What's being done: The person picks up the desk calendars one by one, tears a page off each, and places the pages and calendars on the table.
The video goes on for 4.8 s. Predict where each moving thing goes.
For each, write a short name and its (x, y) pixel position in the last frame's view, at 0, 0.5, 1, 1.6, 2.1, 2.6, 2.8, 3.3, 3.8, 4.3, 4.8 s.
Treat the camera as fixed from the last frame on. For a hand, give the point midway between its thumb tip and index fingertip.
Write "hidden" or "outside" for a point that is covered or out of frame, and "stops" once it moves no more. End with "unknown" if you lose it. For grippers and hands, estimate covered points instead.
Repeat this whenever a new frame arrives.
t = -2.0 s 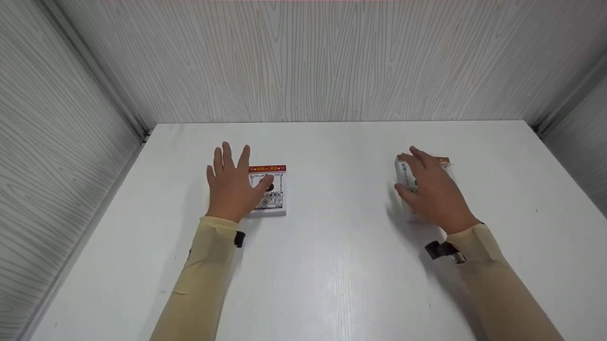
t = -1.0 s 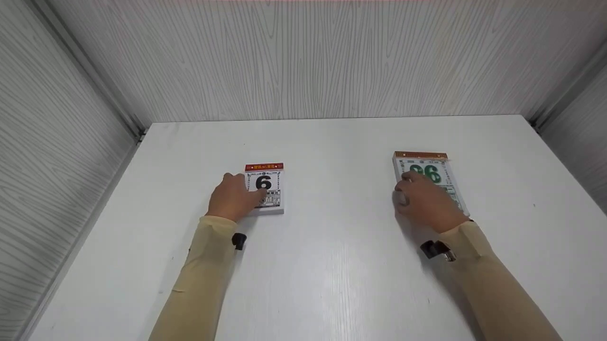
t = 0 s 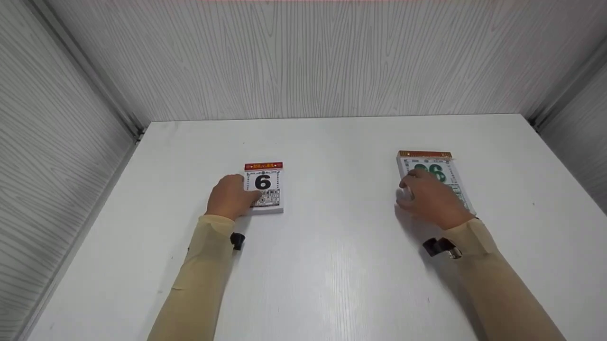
small tear-off calendar with red header: (264, 188) (269, 191) (283, 197) (308, 206) (329, 211) (329, 211) (330, 212) (341, 216) stops
left hand: (249, 185) (254, 186) (269, 191) (292, 197) (312, 201) (306, 208) (308, 207) (320, 210) (320, 214) (323, 210) (324, 210)
right hand: (396, 190) (392, 189) (387, 190) (356, 193) (345, 200) (346, 201) (347, 204) (358, 209) (357, 209) (356, 206) (354, 202)

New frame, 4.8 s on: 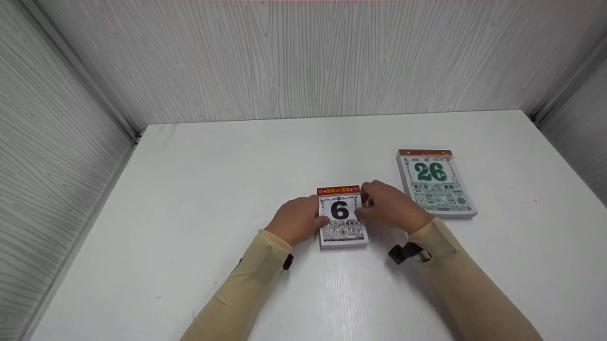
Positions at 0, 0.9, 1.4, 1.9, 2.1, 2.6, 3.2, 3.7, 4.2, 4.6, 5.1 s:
small tear-off calendar with red header: (341, 216) (340, 213) (339, 214) (343, 202) (342, 198) (338, 193) (336, 188) (335, 189) (342, 179) stops
left hand: (323, 211) (323, 211) (322, 214) (311, 187) (312, 174) (316, 169) (319, 169) (318, 166) (318, 155) stops
right hand: (354, 202) (349, 180) (346, 186) (351, 173) (352, 169) (350, 164) stops

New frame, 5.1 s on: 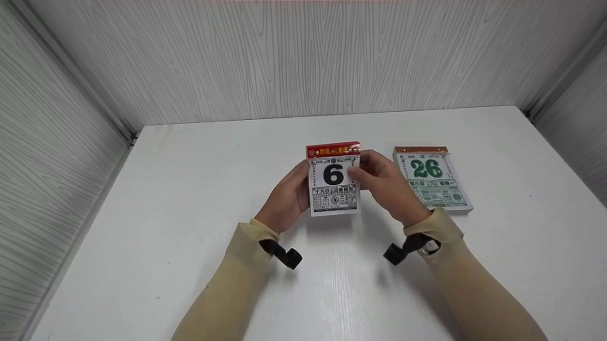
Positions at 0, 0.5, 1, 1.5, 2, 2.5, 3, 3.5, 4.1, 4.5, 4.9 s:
right hand: (343, 160) (338, 166) (320, 198) (317, 200) (318, 201) (320, 200) (324, 197) (327, 187) (322, 184) (315, 183) (320, 176)

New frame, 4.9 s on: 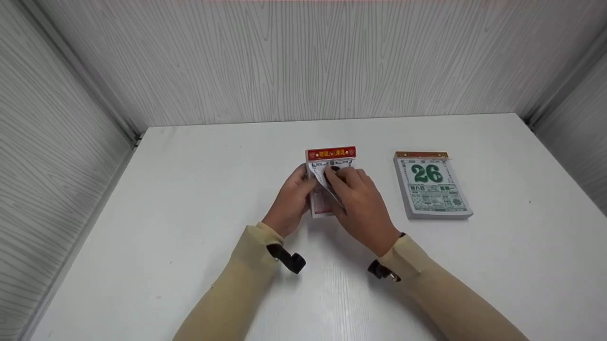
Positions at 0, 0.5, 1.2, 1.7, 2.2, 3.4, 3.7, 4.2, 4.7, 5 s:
right hand: (322, 179) (321, 181) (325, 178) (327, 179) (329, 177) (335, 169) (335, 168) (325, 181) (326, 178) (331, 177)

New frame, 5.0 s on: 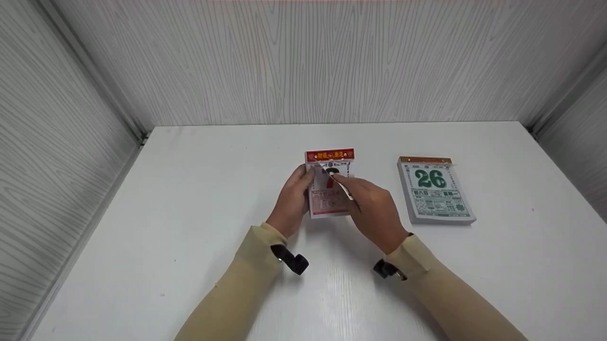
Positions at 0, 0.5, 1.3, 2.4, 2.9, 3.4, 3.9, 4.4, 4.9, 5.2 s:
calendar page with black number 6: (340, 180) (345, 177) (348, 176) (335, 178) (339, 177) (345, 173) (350, 171) (352, 171) (346, 177) (340, 180)
right hand: (336, 180) (338, 173) (345, 167) (328, 182) (337, 176) (342, 169) (349, 165) (353, 161) (336, 171) (330, 177)

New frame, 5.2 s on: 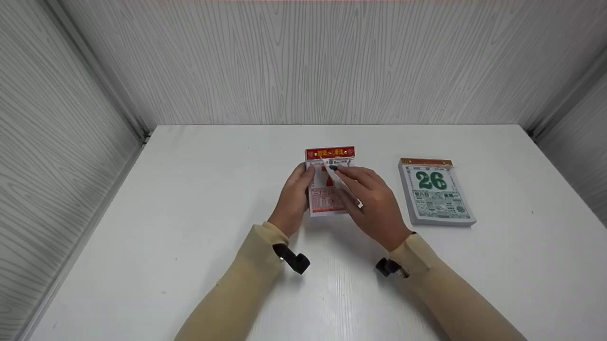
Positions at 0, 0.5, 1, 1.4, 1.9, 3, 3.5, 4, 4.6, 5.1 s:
calendar page with black number 6: (342, 180) (344, 179) (349, 174) (352, 173) (358, 170) (364, 168) (364, 169) (367, 171) (369, 167) (372, 162)
right hand: (332, 177) (335, 178) (344, 169) (347, 166) (356, 162) (361, 158) (357, 159) (362, 160) (364, 156) (370, 153)

